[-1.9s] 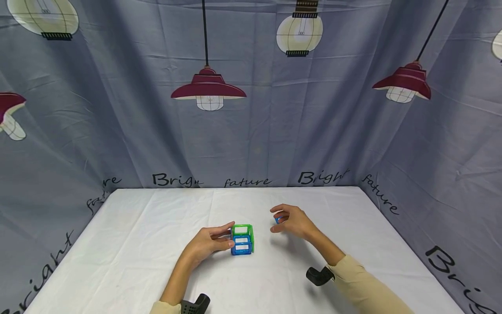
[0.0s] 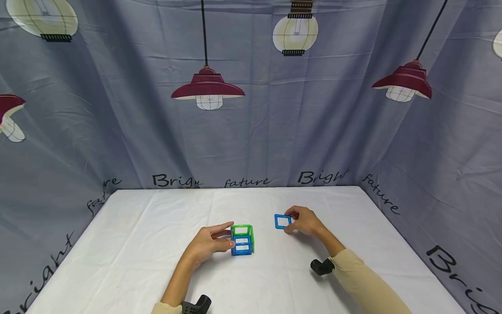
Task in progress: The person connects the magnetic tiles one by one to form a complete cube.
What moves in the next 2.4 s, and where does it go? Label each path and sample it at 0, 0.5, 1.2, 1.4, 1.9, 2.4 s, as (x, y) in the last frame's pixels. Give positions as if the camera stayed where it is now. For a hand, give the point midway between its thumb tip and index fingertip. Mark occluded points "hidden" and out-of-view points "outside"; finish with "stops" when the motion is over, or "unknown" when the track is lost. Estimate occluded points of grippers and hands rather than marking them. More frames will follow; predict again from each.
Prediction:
blue square magnetic tile: (283, 222) (268, 221) (245, 229) (242, 231) stops
right hand: (291, 223) (277, 223) (254, 231) (251, 233) stops

